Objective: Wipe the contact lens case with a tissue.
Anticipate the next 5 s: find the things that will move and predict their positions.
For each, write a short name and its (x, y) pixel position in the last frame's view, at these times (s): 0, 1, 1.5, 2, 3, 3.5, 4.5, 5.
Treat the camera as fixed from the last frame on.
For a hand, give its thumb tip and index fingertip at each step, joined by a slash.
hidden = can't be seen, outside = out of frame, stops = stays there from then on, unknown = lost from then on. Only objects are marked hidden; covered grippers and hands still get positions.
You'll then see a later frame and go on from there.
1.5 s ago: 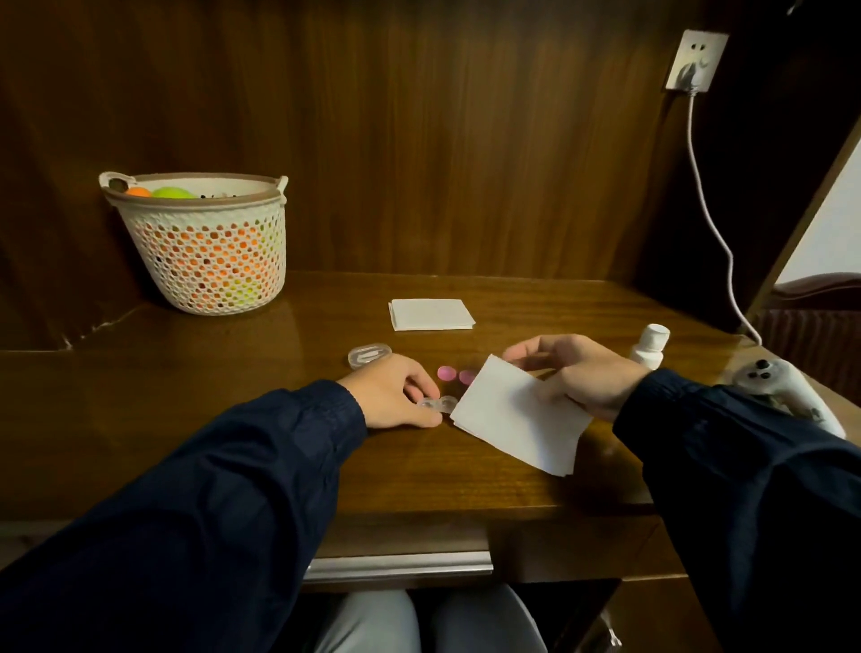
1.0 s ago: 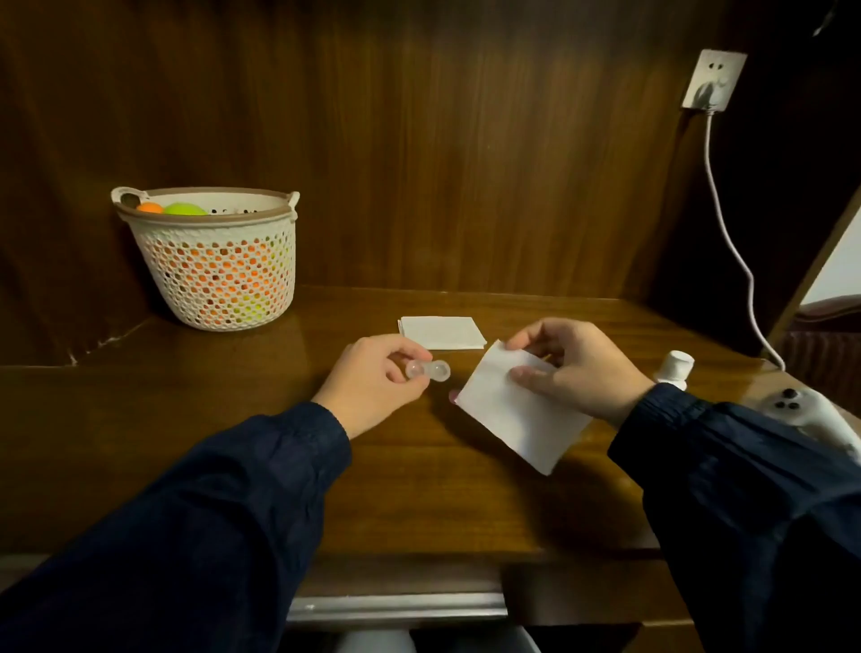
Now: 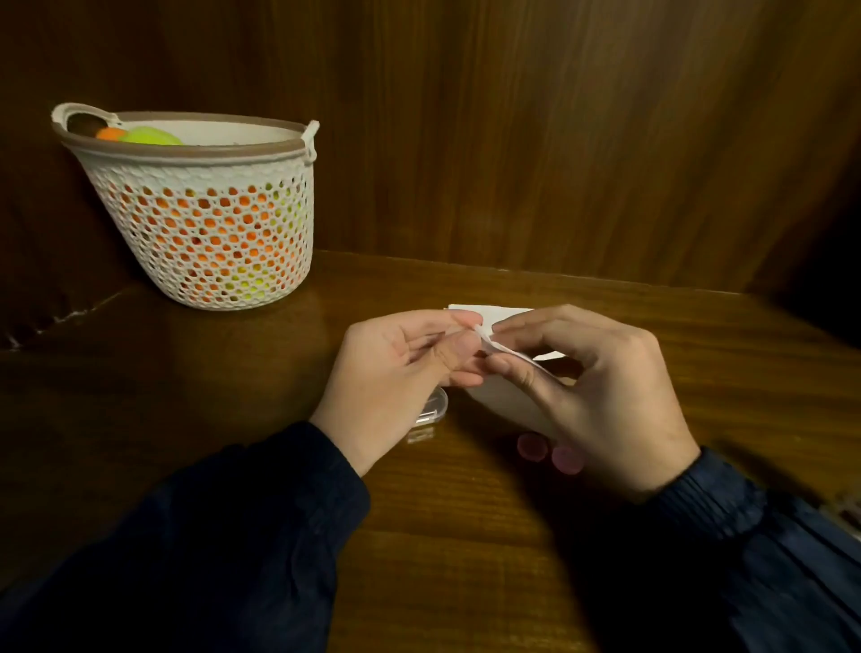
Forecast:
white tissue: (509, 384) (505, 369) (514, 409) (508, 407) (499, 365) (502, 368) (535, 388) (529, 385)
clear two-well contact lens case: (474, 341) hidden hidden hidden (463, 332) (466, 333) (476, 357) (488, 364)
left hand: (467, 342)/(475, 319) (461, 319)/(484, 316) (465, 331)/(484, 321) (467, 329)/(482, 315) (459, 331)/(478, 307) (467, 336)/(484, 307) (479, 337)/(489, 310) (486, 347)/(493, 332)
right hand: (496, 363)/(497, 343) (481, 373)/(479, 350) (479, 383)/(488, 369) (476, 375)/(480, 357) (477, 378)/(478, 350) (477, 383)/(487, 361) (547, 317)/(550, 312) (551, 315)/(542, 326)

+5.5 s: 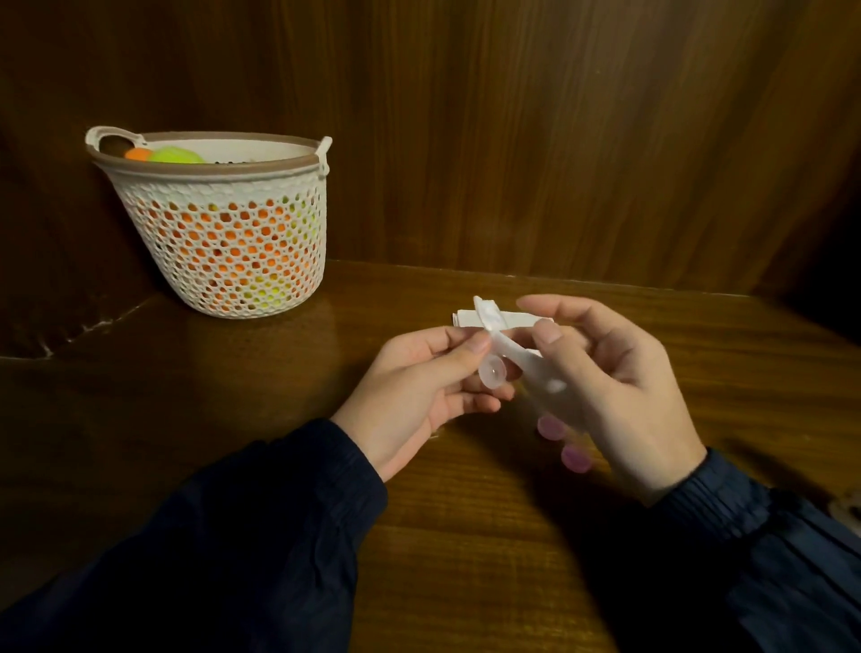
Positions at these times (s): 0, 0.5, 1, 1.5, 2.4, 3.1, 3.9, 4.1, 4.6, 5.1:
white tissue: (525, 361) (509, 354) (523, 357) (520, 373) (535, 369) (543, 378) (519, 368) (524, 365) (525, 375) (552, 328)
clear two-well contact lens case: (491, 361) (475, 361) (470, 355) (469, 361) (472, 351) (482, 327) (474, 356) (489, 357) (498, 359) (470, 320)
left hand: (485, 343)/(509, 341) (467, 344)/(480, 339) (462, 335)/(478, 330) (468, 345)/(475, 339) (470, 339)/(474, 326) (474, 347)/(479, 319) (473, 333)/(487, 360) (487, 349)/(498, 372) (478, 316)/(492, 369) (449, 306)/(460, 308)
right hand: (544, 319)/(529, 300) (503, 366)/(493, 324) (493, 383)/(488, 323) (501, 388)/(491, 329) (502, 386)/(504, 317) (560, 342)/(511, 329) (523, 387)/(517, 276) (528, 378)/(529, 275) (510, 382)/(520, 300) (563, 318)/(571, 293)

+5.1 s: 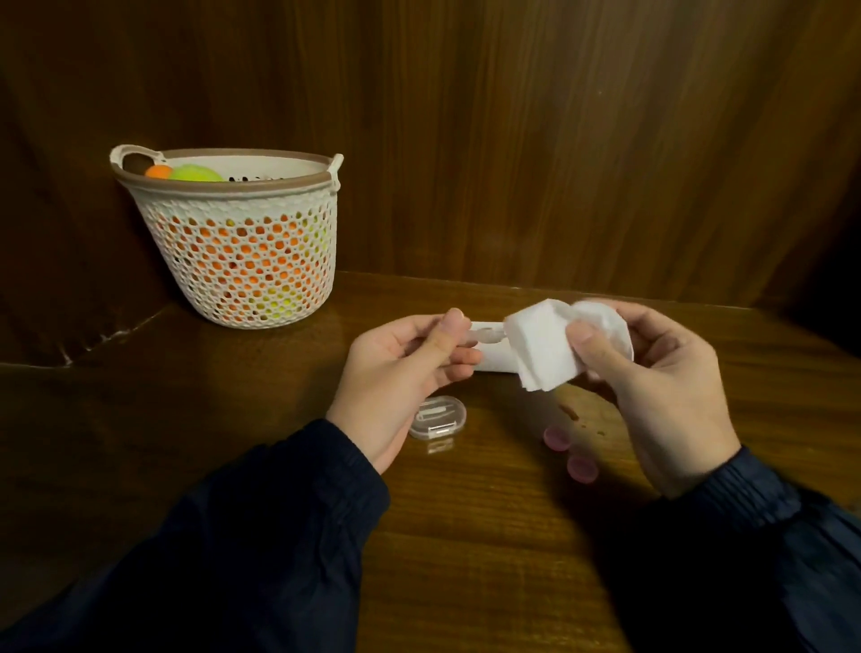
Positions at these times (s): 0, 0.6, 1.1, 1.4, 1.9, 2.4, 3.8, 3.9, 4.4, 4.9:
white tissue: (558, 342) (525, 357) (520, 347) (518, 346) (521, 364) (534, 372) (538, 340) (550, 335) (552, 344) (528, 361)
clear two-well contact lens case: (479, 334) (492, 355) (502, 373) (501, 367) hidden hidden hidden hidden hidden hidden
left hand: (459, 320)/(469, 322) (500, 369)/(493, 360) (507, 388)/(506, 363) (508, 381)/(491, 334) (498, 388)/(503, 312) (518, 393)/(513, 302) (515, 380)/(509, 370) (518, 372)/(511, 367) (519, 373)/(522, 372) (511, 366)/(497, 326)
right hand: (570, 332)/(577, 309) (544, 348)/(524, 338) (522, 375)/(512, 366) (524, 364)/(525, 336) (522, 364)/(524, 351) (532, 365)/(519, 366) (541, 355)/(514, 338) (546, 345)/(520, 334) (548, 341)/(535, 343) (523, 367)/(509, 368)

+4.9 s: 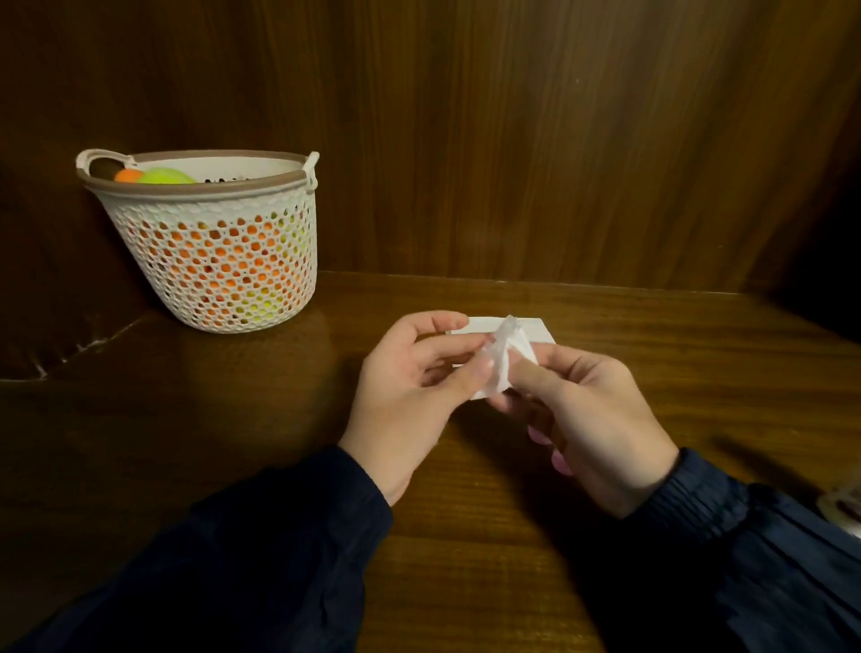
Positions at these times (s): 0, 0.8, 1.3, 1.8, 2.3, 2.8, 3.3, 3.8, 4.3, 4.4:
white tissue: (507, 354) (557, 332) (563, 370) (565, 372) (575, 353) (554, 344) (515, 366) (504, 360) (507, 374) (505, 375)
clear two-well contact lens case: hidden (492, 348) (488, 439) (473, 442) stops
pink lens case cap: (540, 435) (540, 435) (540, 435) (542, 430) (520, 382) (482, 362) stops
left hand: (489, 360)/(474, 320) (479, 376)/(477, 326) (487, 434)/(507, 419) (480, 427)/(498, 399) (471, 367)/(485, 351) (468, 350)/(486, 334) (473, 358)/(482, 332) (485, 372)/(485, 347) stops
right hand: (503, 361)/(488, 363) (565, 334)/(540, 342) (575, 353)/(579, 363) (511, 429)/(561, 387) (507, 384)/(536, 363) (516, 331)/(526, 344) (498, 381)/(510, 345) (496, 371)/(502, 356) stops

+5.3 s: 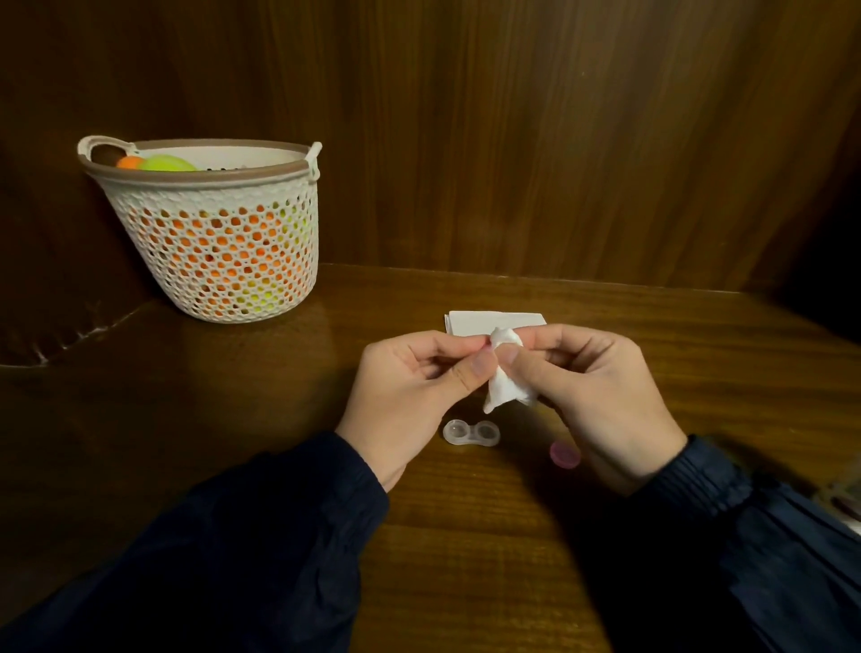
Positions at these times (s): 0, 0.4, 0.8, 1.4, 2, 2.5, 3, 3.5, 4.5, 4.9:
white tissue: (507, 370) (508, 359) (515, 379) (518, 384) (562, 365) (551, 390) (575, 412) (566, 401) (574, 359) (533, 350)
pink lens case cap: hidden hidden hidden (488, 351) (495, 379) (493, 422) (490, 463) (483, 461) stops
pink lens case cap: (565, 454) (565, 454) (565, 454) (565, 454) (565, 454) (565, 454) (563, 452) (533, 423) (469, 360) (473, 356)
left hand: (489, 361)/(490, 337) (477, 336)/(482, 316) (479, 344)/(482, 321) (486, 360)/(489, 333) (502, 391)/(509, 364) (503, 469)/(496, 461) (502, 471)/(500, 466) (482, 379)/(480, 396) (462, 351)/(468, 332) (467, 352)/(470, 327)
right hand: (507, 353)/(499, 346) (511, 338)/(509, 330) (498, 351)/(496, 348) (497, 346)/(499, 349) (557, 335)/(562, 327) (533, 372)/(542, 396) (528, 485)/(545, 427) (515, 450)/(535, 409) (535, 320)/(514, 343) (530, 354)/(505, 320)

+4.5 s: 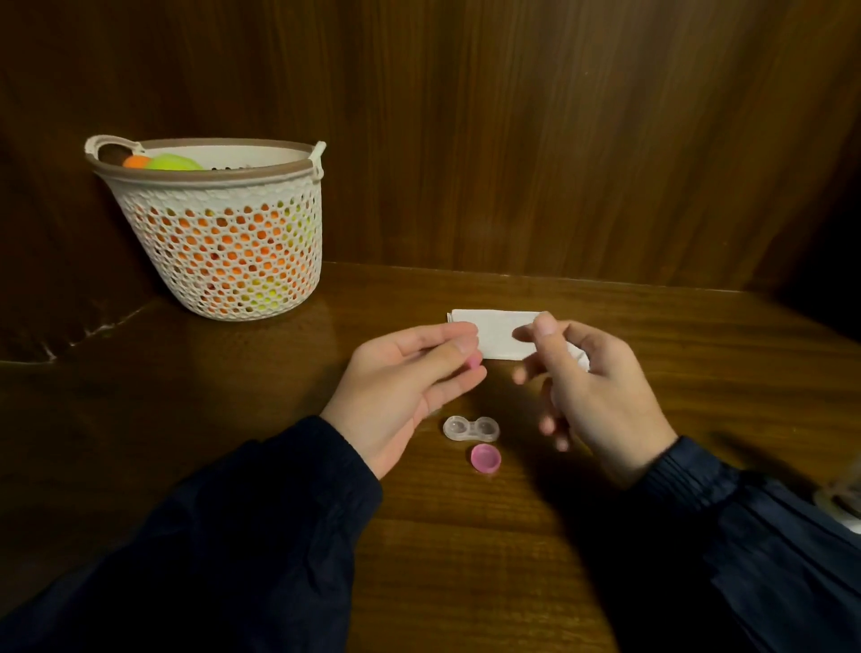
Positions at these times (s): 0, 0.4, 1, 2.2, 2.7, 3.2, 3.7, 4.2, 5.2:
white tissue: (576, 357) (535, 348) (502, 347) (506, 357) (514, 360) (514, 360) (514, 361) (515, 360) (627, 352)
pink lens case cap: (472, 358) (475, 354) (482, 344) (479, 346) (486, 355) (488, 357) (494, 358) (492, 357) (518, 406)
left hand: (465, 349)/(470, 330) (470, 350)/(473, 325) (482, 360)/(483, 329) (476, 353)/(482, 330) (480, 368)/(483, 341) (482, 372)/(484, 346) (483, 373)/(489, 346) (481, 369)/(487, 338) (522, 420)/(524, 401)
right hand: (537, 319)/(516, 342) (533, 352)/(508, 318) (505, 350)/(503, 341) (502, 355)/(481, 348) (496, 356)/(498, 356) (494, 353)/(496, 358) (500, 357)/(502, 356) (501, 363)/(496, 361) (600, 340)/(617, 303)

